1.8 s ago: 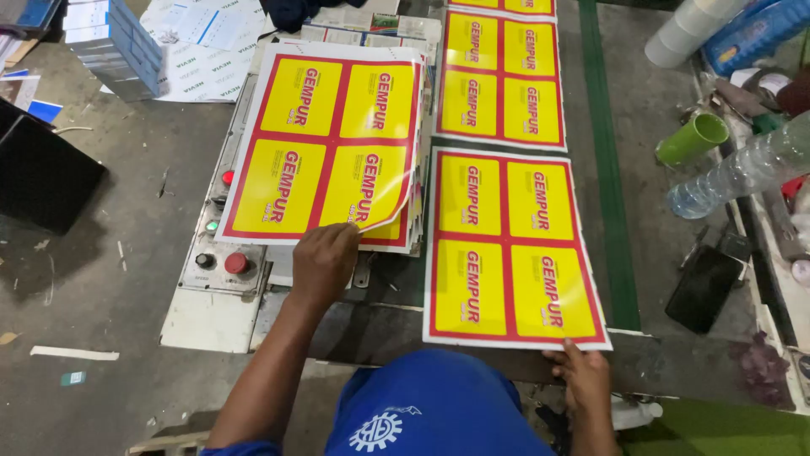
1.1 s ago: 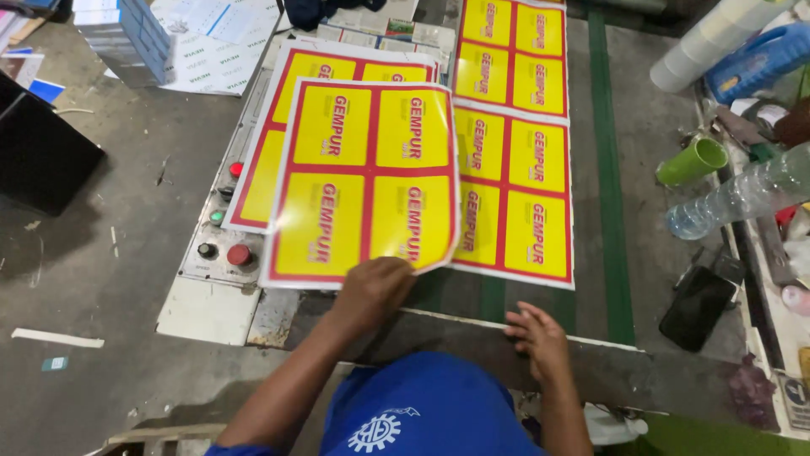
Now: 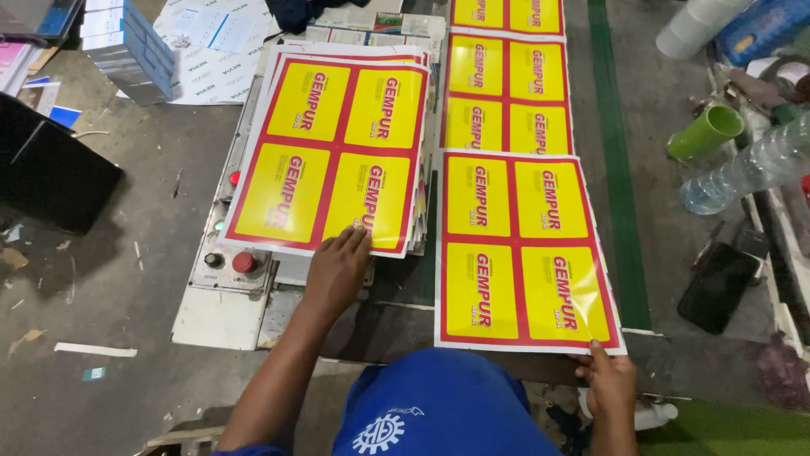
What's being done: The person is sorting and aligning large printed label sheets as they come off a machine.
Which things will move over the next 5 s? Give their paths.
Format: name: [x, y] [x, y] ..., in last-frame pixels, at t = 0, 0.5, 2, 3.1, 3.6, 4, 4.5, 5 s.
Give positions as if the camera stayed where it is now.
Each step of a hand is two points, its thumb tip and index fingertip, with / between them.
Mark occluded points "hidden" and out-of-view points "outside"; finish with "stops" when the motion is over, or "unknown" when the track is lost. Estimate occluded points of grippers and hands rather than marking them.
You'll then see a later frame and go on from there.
yellow and red label sheet: [515, 242] [504, 235] [507, 14] stops
yellow and red label sheet: [338, 147] [338, 160] [479, 220] [495, 215] [541, 195] stops
yellow and red label sheet: hidden [348, 65] [348, 65] [330, 166] [388, 227] [436, 251] hidden hidden
yellow and red label sheet: hidden hidden hidden [311, 157] [311, 157] [311, 157] [311, 157] [276, 162]
left hand: [365, 257]/[365, 235] [361, 246]/[358, 235] [379, 253]/[363, 227] [356, 256]/[352, 240] [445, 320]/[448, 300] [480, 348]/[479, 320] [377, 251]/[360, 227] [346, 248]/[344, 244]
right hand: [594, 342]/[593, 333] [574, 332]/[572, 323] [568, 320]/[567, 310] [586, 301]/[579, 295] [486, 313]/[480, 302] [496, 319]/[491, 309] unknown

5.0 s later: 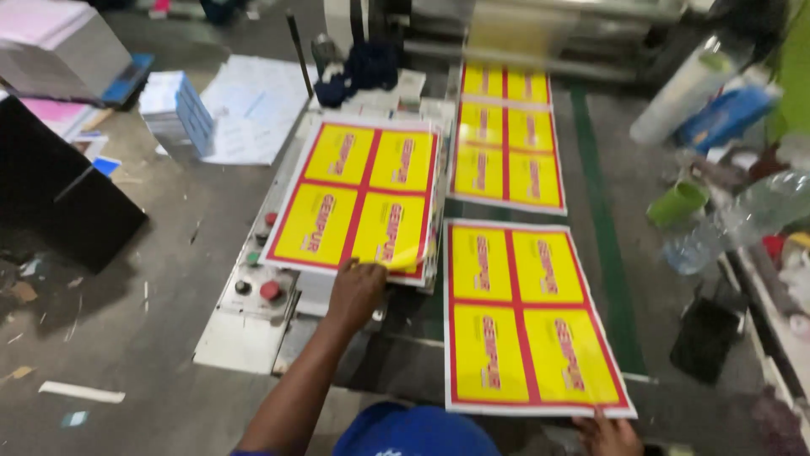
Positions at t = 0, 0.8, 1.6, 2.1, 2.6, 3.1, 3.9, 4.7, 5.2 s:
yellow and red label sheet: [362, 190] [390, 194] [500, 205] [560, 258] [560, 237] [580, 103] stops
yellow and red label sheet: hidden hidden [351, 185] [388, 191] [399, 196] [415, 206] [523, 253] [558, 259] [569, 209]
yellow and red label sheet: hidden hidden hidden hidden [403, 126] [403, 126] [403, 126] [387, 197] [399, 217]
left hand: [381, 283]/[379, 279] [366, 248]/[361, 245] [479, 338]/[480, 319] [396, 293]/[395, 272] [397, 273]/[393, 267] [413, 303]/[417, 288] [405, 274]/[392, 253] [387, 274]/[386, 267] [413, 290]/[414, 278]

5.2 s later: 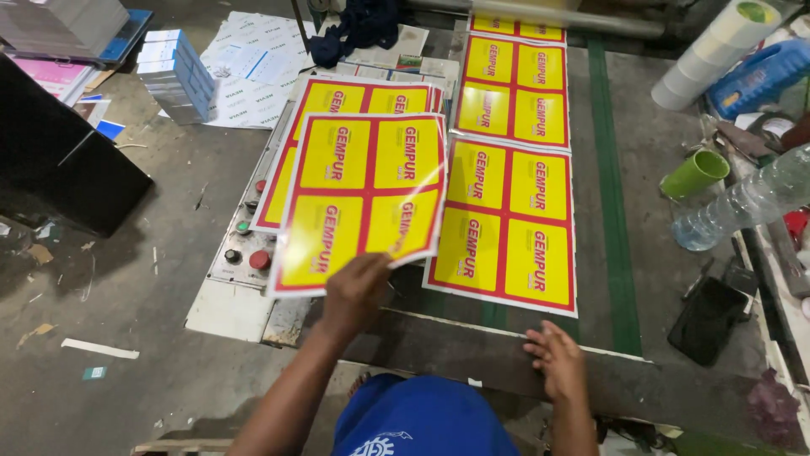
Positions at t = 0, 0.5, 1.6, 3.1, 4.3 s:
yellow and red label sheet: [368, 193] [414, 222] [512, 272] [493, 37] [493, 37]
yellow and red label sheet: [304, 133] [304, 133] [377, 154] [489, 241] [496, 238]
yellow and red label sheet: hidden hidden hidden [352, 155] [363, 183]
left hand: [384, 270]/[385, 258] [455, 324]/[457, 303] [358, 232]/[354, 232] [379, 259]/[364, 231] [372, 261]/[367, 258]
right hand: [547, 330]/[543, 322] [492, 315]/[487, 308] [571, 379]/[568, 372] [549, 353]/[547, 346] [538, 338]/[537, 332]

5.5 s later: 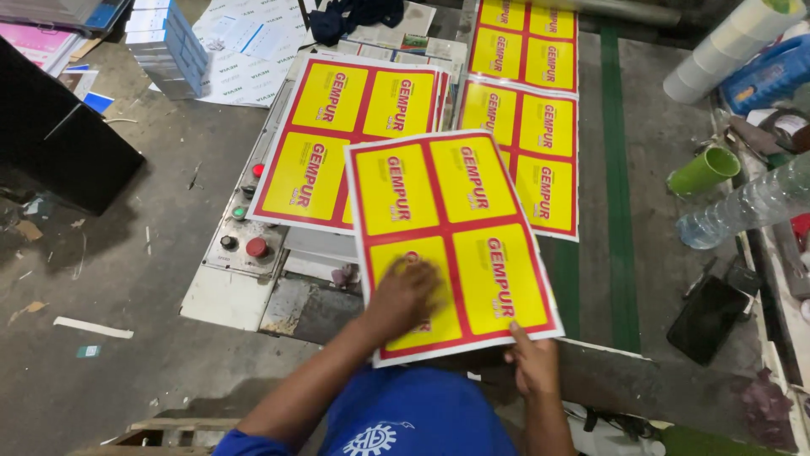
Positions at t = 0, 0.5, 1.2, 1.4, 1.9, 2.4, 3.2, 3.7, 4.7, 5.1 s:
yellow and red label sheet: [445, 229] [527, 253] [508, 224] [512, 56] stops
yellow and red label sheet: [352, 136] [363, 145] [367, 168] [361, 172] [406, 210] [462, 233] [510, 265] [508, 215] [522, 16] [522, 16]
yellow and red label sheet: hidden hidden [368, 77] [368, 77] [368, 77] [368, 77] [365, 163] [359, 174] [447, 229] [528, 255]
left hand: [438, 305]/[438, 284] [374, 250]/[368, 226] [375, 250]/[370, 248] [373, 255]/[370, 249] [448, 325]/[456, 303] [403, 266]/[405, 254] [365, 244]/[367, 237] [368, 258]/[365, 251] [430, 288]/[433, 269] [394, 254]/[379, 224]
right hand: [511, 325]/[514, 317] [570, 365]/[569, 361] [548, 315]/[548, 309] [558, 307]/[555, 303] [479, 319]/[471, 306] [535, 337]/[533, 328] [570, 373]/[571, 365] [557, 299]/[556, 294] [526, 332]/[524, 323] [586, 372]/[585, 366]

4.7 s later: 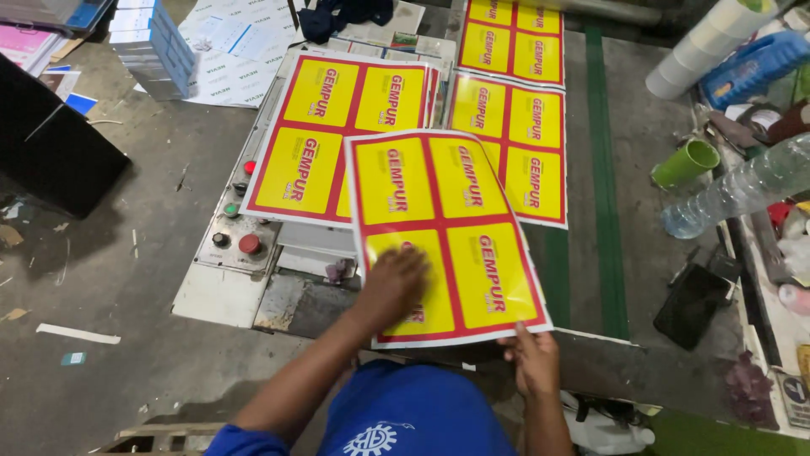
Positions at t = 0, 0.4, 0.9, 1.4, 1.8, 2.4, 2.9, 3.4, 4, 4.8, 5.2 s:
yellow and red label sheet: [440, 223] [520, 248] [517, 251] [495, 226] [499, 167] [533, 22] stops
yellow and red label sheet: [347, 132] [347, 132] [356, 146] [348, 149] [344, 147] [384, 158] [473, 192] [503, 224] [507, 178] [527, 27] [527, 27]
yellow and red label sheet: hidden hidden hidden hidden hidden [291, 126] [291, 126] [359, 149] [360, 147] [428, 194] [487, 205]
left hand: [422, 284]/[425, 264] [386, 251]/[370, 221] [364, 237]/[364, 232] [365, 248]/[362, 242] [359, 248]/[358, 241] [426, 280]/[432, 260] [427, 275]/[425, 258] [377, 252]/[381, 236] [374, 251]/[379, 235] [457, 311]/[455, 285] [369, 228]/[363, 213]
right hand: [517, 325]/[515, 316] [575, 362]/[574, 356] [572, 360]/[570, 355] [554, 321]/[552, 316] [547, 243]/[545, 239] [481, 286]/[474, 277] [520, 300]/[521, 292] [557, 327]/[557, 321] [552, 272]/[547, 270] [482, 305]/[478, 296] [548, 316]/[544, 311]

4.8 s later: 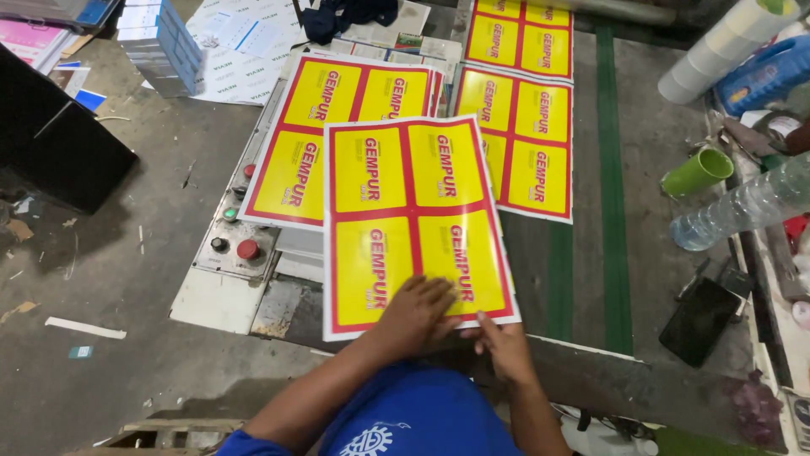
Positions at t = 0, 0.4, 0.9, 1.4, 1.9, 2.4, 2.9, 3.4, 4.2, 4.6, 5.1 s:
yellow and red label sheet: [413, 212] [478, 220] [492, 225] [488, 190] [505, 142] stops
yellow and red label sheet: [332, 117] [332, 117] [332, 117] [333, 137] [340, 146] [380, 186] [468, 238] [521, 255] [527, 164] stops
yellow and red label sheet: hidden hidden hidden hidden [322, 139] [322, 139] [322, 139] [322, 139] [364, 180] [405, 199] [418, 198]
left hand: [452, 321]/[451, 295] [365, 233]/[360, 218] [352, 241]/[347, 223] [336, 233]/[341, 229] [347, 254]/[341, 228] [389, 287]/[404, 267] [437, 320]/[439, 291] [379, 257]/[379, 237] [371, 238]/[370, 229] [431, 297]/[433, 281] [412, 284]/[415, 267]
right hand: [479, 314]/[476, 304] [547, 326]/[544, 319] [565, 336]/[565, 329] [552, 281]/[548, 278] [527, 310]/[524, 298] [469, 308]/[462, 295] [510, 322]/[509, 313] [550, 337]/[548, 331] [535, 253]/[530, 249] [472, 298]/[466, 288] [510, 315]/[509, 305]

